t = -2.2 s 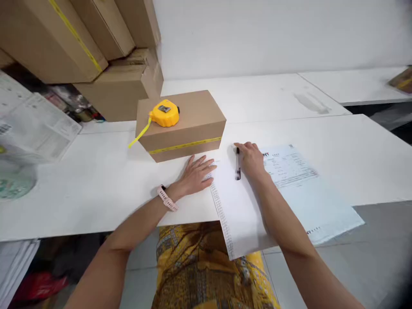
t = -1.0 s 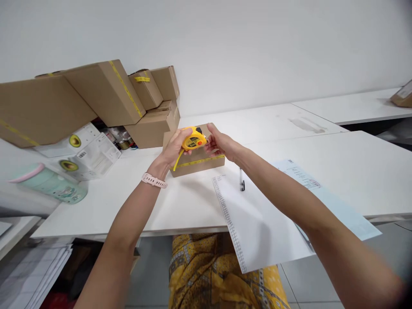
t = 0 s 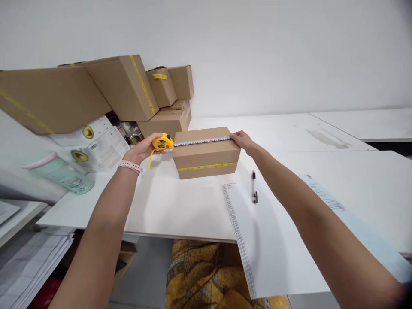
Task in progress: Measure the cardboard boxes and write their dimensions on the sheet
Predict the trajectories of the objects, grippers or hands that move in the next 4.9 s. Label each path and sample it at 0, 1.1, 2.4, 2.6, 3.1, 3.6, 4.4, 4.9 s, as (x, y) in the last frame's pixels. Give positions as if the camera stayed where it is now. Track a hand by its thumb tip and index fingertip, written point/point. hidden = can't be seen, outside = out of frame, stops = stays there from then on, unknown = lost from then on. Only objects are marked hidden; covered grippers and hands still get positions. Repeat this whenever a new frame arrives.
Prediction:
yellow tape measure: (163, 143) (164, 153) (220, 179) (220, 179) (216, 180) (214, 181) (169, 179) (159, 159)
left hand: (163, 136)/(167, 138) (169, 155)/(174, 151) (221, 160)/(226, 167) (222, 160)/(227, 168) (220, 160)/(224, 168) (222, 162)/(223, 169) (177, 177)/(170, 168) (163, 150)/(167, 149)
right hand: (229, 136)/(233, 137) (235, 125)/(237, 131) (211, 125)/(209, 132) (210, 129)/(208, 133) (209, 129)/(207, 132) (208, 131)/(208, 130) (245, 142)/(238, 145) (239, 128)/(241, 132)

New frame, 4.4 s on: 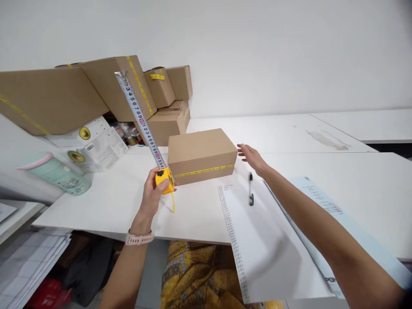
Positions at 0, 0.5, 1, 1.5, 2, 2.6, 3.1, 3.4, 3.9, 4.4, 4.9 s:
yellow tape measure: (164, 180) (154, 160) (173, 187) (218, 239) (219, 244) (219, 242) (210, 242) (203, 244) (205, 245) stops
small cardboard box with yellow tape: (202, 156) (207, 150) (208, 157) (206, 159) stops
left hand: (171, 179)/(165, 170) (155, 152)/(160, 151) (173, 177)/(184, 173) (221, 227)/(226, 222) (223, 231)/(225, 226) (226, 235)/(223, 224) (215, 240)/(217, 223) (208, 246)/(213, 223) (208, 247)/(213, 224) (208, 249)/(212, 225) (212, 248)/(215, 227)
right hand: (241, 143)/(235, 146) (234, 130)/(237, 134) (227, 134)/(229, 126) (232, 137)/(227, 134) (232, 139)/(218, 129) (227, 138)/(213, 131) (220, 140)/(211, 131) stops

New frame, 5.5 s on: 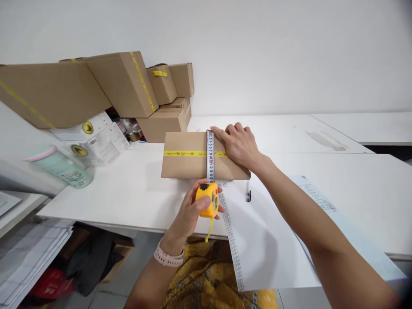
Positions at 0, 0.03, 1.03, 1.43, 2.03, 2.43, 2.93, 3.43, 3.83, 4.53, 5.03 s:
yellow tape measure: (207, 200) (206, 202) (156, 212) (127, 203) (165, 173) (165, 178) (194, 209) (188, 161) (197, 141) stops
black and clear pen: (248, 189) (248, 189) (248, 189) (248, 189) (248, 189) (248, 189) (248, 189) (248, 189) (251, 183) (244, 166) (244, 168)
left hand: (212, 198)/(211, 185) (211, 202)/(210, 186) (165, 214)/(156, 198) (141, 210)/(125, 190) (172, 173)/(163, 164) (180, 187)/(168, 167) (199, 221)/(200, 192) (202, 176)/(184, 131) (206, 143)/(204, 125) (225, 198)/(228, 190) (224, 199)/(228, 189)
right hand: (226, 139)/(213, 128) (226, 138)/(213, 127) (227, 136)/(220, 132) (222, 143)/(220, 135) (226, 152)/(231, 144) (236, 144)/(235, 136) (237, 150)/(227, 164) (247, 167)/(251, 175) (250, 182)/(246, 179) (250, 166)/(238, 173) (230, 175)/(237, 180)

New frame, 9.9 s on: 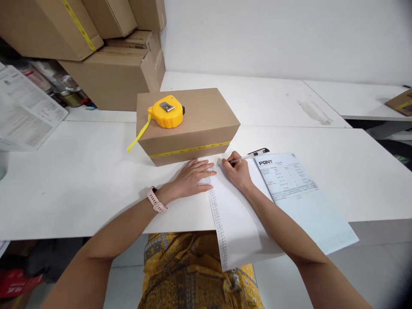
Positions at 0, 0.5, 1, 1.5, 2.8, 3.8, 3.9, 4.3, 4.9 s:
yellow tape measure: (167, 112) (167, 112) (167, 112) (167, 112) (167, 112) (167, 112) (167, 112) (170, 112) (176, 115)
black and clear pen: (247, 157) (245, 157) (247, 156) (251, 153) (245, 155) (233, 171) stops
left hand: (211, 187)/(216, 174) (211, 186)/(215, 174) (211, 186)/(215, 174) (211, 187)/(215, 174) (211, 186)/(216, 175) (183, 130)/(164, 101) (185, 124)/(153, 82) (181, 121)/(168, 104) (188, 123)/(177, 105)
right hand: (222, 160)/(229, 165) (223, 161)/(229, 165) (223, 161)/(230, 165) (225, 158)/(231, 162) (223, 160)/(229, 164) (248, 156)/(241, 147) (248, 155)/(241, 147) (250, 150)/(244, 145) (245, 150)/(245, 139)

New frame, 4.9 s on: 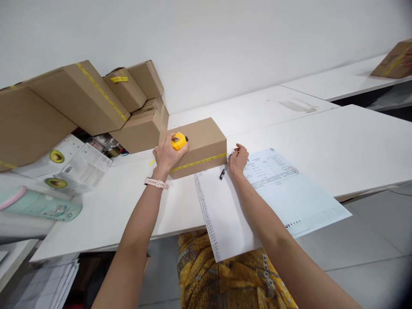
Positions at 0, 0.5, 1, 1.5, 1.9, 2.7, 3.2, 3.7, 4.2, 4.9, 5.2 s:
yellow tape measure: (179, 142) (188, 140) (146, 142) (149, 145) (149, 144) (169, 176) (198, 163) (202, 162) (204, 159) (206, 159) (207, 168)
left hand: (186, 144)/(177, 135) (196, 149)/(186, 130) (140, 132)/(144, 137) (145, 137)/(149, 140) (146, 138)/(151, 142) (162, 175)/(175, 172) (192, 149)/(199, 155) (196, 146)/(200, 153) (197, 143)/(202, 150) (197, 142)/(203, 149) (199, 153)/(207, 158)
right hand: (238, 153)/(236, 145) (187, 112)/(190, 122) (209, 113)/(213, 112) (215, 124)/(216, 123) (214, 126)/(215, 125) (200, 109)/(201, 109) (198, 109)/(195, 116) (188, 121)/(189, 127) (189, 122)/(189, 124) stops

